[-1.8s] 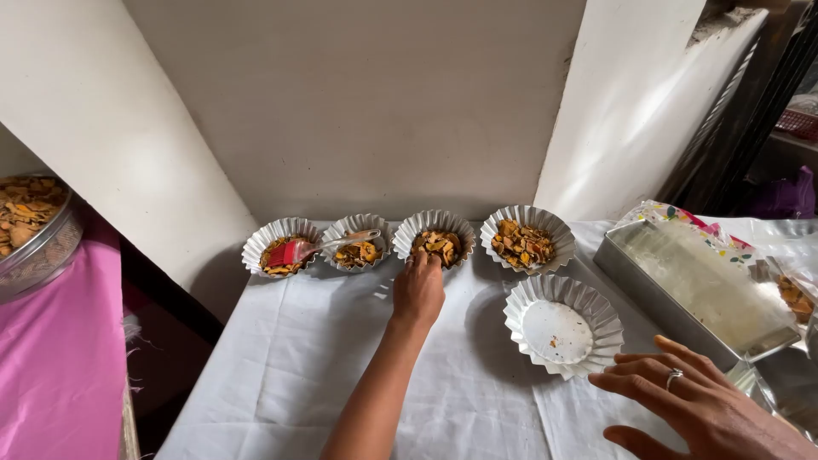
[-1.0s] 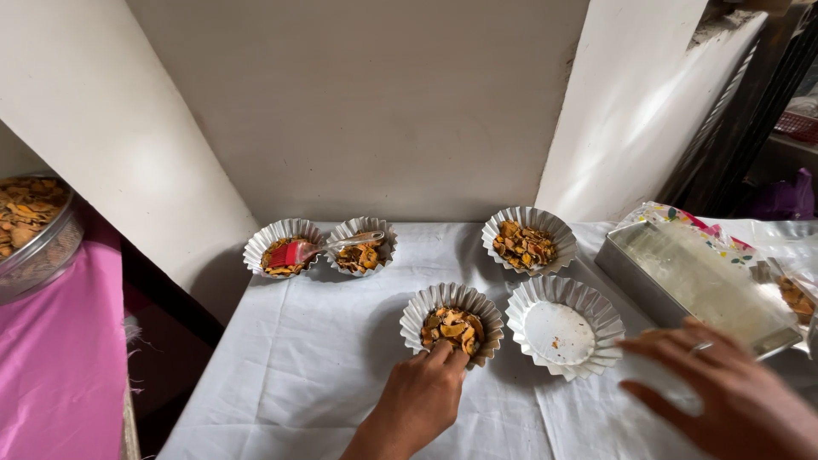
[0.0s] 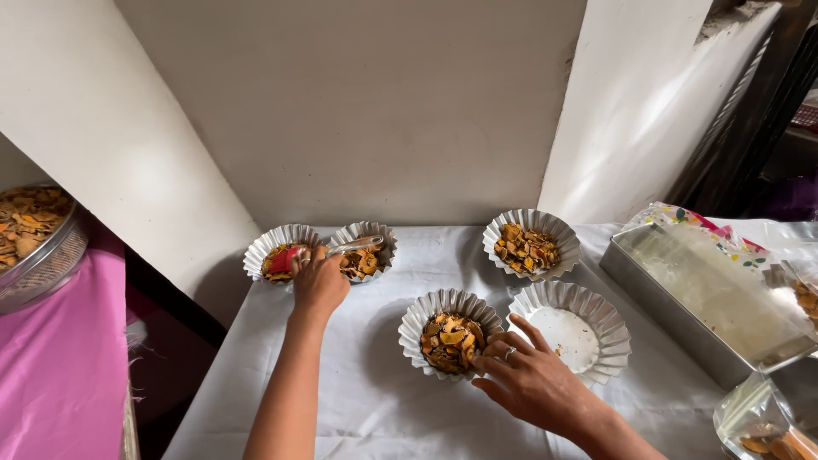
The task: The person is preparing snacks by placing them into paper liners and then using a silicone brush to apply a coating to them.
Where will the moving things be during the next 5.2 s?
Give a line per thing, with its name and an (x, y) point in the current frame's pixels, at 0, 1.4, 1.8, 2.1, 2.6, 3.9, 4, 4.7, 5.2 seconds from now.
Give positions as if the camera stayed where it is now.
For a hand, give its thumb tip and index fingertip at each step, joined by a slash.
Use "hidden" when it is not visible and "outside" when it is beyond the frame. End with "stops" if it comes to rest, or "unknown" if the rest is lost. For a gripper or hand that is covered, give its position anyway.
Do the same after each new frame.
fluted metal tin of dried slices: (450, 333) (500, 319) stops
red silicone brush with clear handle: (327, 252) (324, 222) (327, 192) (470, 275) (436, 289) (438, 317) (426, 329) (426, 311) (428, 309)
oval dried orange slice: hidden hidden hidden hidden hidden (505, 305) (506, 304) (605, 316) (605, 322)
left hand: (330, 277)/(345, 261) (315, 235)/(319, 232) (337, 205)/(340, 195) (467, 278)/(473, 267) (480, 298)/(482, 287) (469, 309)/(469, 293) (467, 317)/(471, 304) (463, 307)/(460, 290) (466, 309)/(465, 300)
right hand: (473, 381)/(475, 363) (503, 390)/(529, 362) (515, 350)/(523, 311) (510, 349)/(552, 278) (517, 334)/(525, 288) (515, 315)/(514, 319) (516, 314)/(517, 319) (602, 313)/(639, 346) (520, 334)/(515, 326)

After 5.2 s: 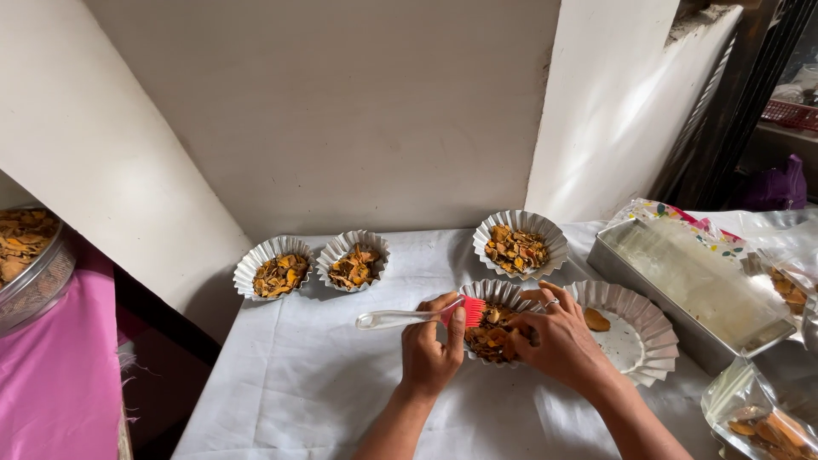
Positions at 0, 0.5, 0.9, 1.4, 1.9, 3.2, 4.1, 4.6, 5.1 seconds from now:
red silicone brush with clear handle: (423, 316) (423, 315) (408, 321) (438, 338) (449, 353) (436, 328) (425, 336) (431, 353) (430, 333)
curved dried orange slice: hidden hidden (515, 317) (524, 319) (519, 315) (613, 344) stops
left hand: (460, 314)/(459, 305) (461, 314)/(458, 301) (450, 316)/(445, 294) (485, 332)/(481, 310) (491, 335)/(486, 314) (472, 319)/(467, 299) (469, 321)/(463, 301) (474, 332)/(470, 312) (465, 317)/(460, 296)
right hand: (515, 336)/(510, 329) (518, 341)/(515, 335) (518, 324)/(522, 326) (514, 324)/(513, 311) (515, 322)/(511, 302) (508, 318)/(512, 324) (504, 326)/(487, 312) (513, 314)/(498, 297) (592, 318)/(600, 337)

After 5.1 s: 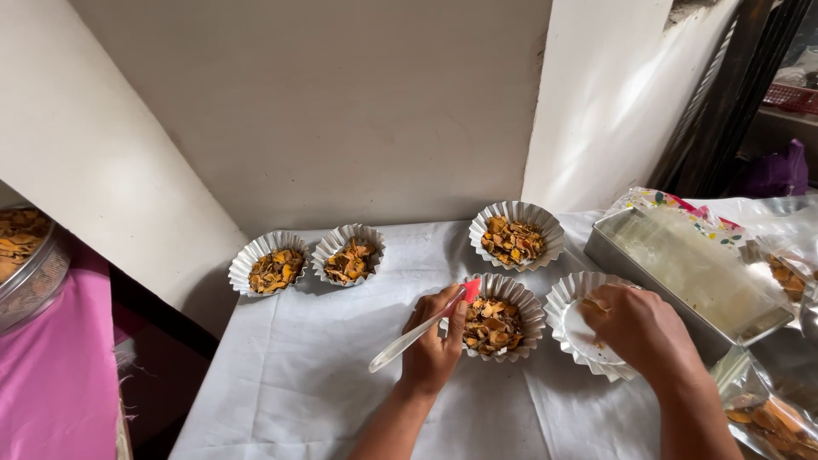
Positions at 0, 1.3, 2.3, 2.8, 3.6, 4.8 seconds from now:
left hand: (462, 307)/(456, 287) (461, 309)/(455, 289) (466, 310)/(462, 292) (475, 324)/(475, 300) (464, 313)/(462, 292) (465, 313)/(461, 292)
right hand: (589, 307)/(597, 325) (573, 284)/(579, 285) (497, 331)/(498, 327) (506, 305)/(497, 293) (586, 303)/(579, 303) (508, 329)/(502, 317)

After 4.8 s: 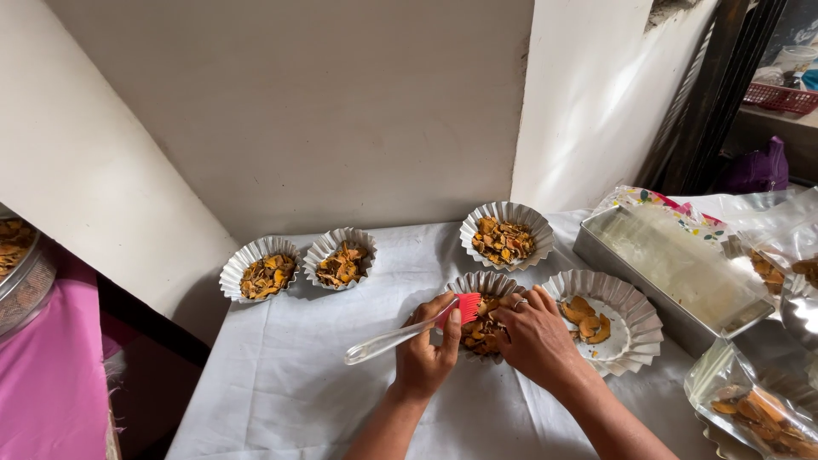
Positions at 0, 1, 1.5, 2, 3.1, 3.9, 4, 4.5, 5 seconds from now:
red silicone brush with clear handle: (414, 330) (415, 330) (410, 344) (420, 350) (412, 327) stops
right hand: (500, 329)/(493, 317) (489, 316)/(482, 305) (491, 312)/(488, 301) (490, 314)/(482, 291) (586, 324)/(591, 324) (489, 318)/(481, 290) (483, 332)/(480, 309) (495, 331)/(493, 334) (496, 327)/(477, 313)

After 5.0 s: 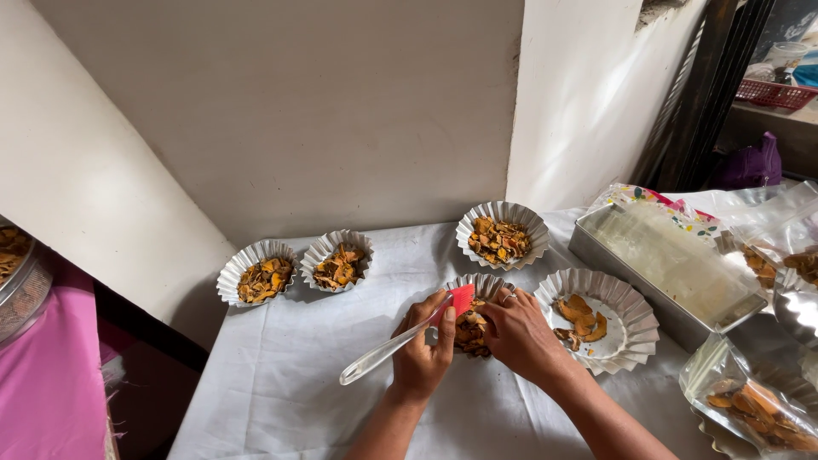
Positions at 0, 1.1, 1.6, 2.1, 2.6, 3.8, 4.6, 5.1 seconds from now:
red silicone brush with clear handle: (409, 333) (409, 335) (409, 335) (411, 353) (414, 336) (409, 333) (409, 331) (399, 336)
right hand: (494, 327)/(475, 313) (482, 316)/(482, 316) (490, 295)/(488, 294) (493, 292)/(492, 293) (590, 317)/(579, 319) (486, 329)/(496, 338) (489, 325)/(490, 334) (487, 297)/(480, 285)

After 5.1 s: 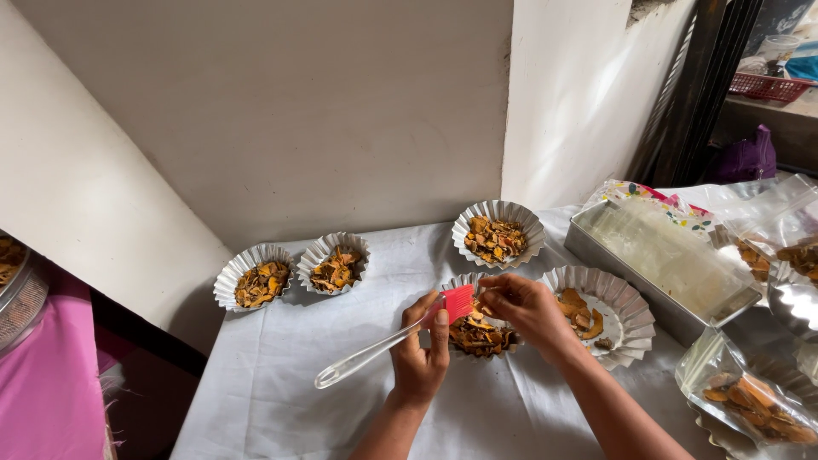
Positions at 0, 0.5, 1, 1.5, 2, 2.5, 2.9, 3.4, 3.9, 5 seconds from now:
red silicone brush with clear handle: (396, 337) (401, 333) (400, 335) (401, 337) (430, 332) (407, 328) (406, 326) (407, 344) (445, 338) (420, 334)
left hand: (440, 317)/(434, 293) (444, 316)/(438, 293) (442, 317)/(436, 293) (444, 313)/(437, 291) (461, 316)/(457, 298) (445, 309)/(438, 288) (444, 307)/(435, 286) (448, 319)/(441, 297) (475, 325)/(470, 304) (457, 318)/(450, 299)
right hand: (484, 296)/(477, 285) (489, 314)/(475, 297) (494, 301)/(475, 287) (492, 305)/(478, 296) (495, 306)/(481, 293) (499, 310)/(494, 299) (490, 316)/(483, 320) (479, 308)/(478, 303) (488, 308)/(484, 309) (478, 331)/(505, 335)

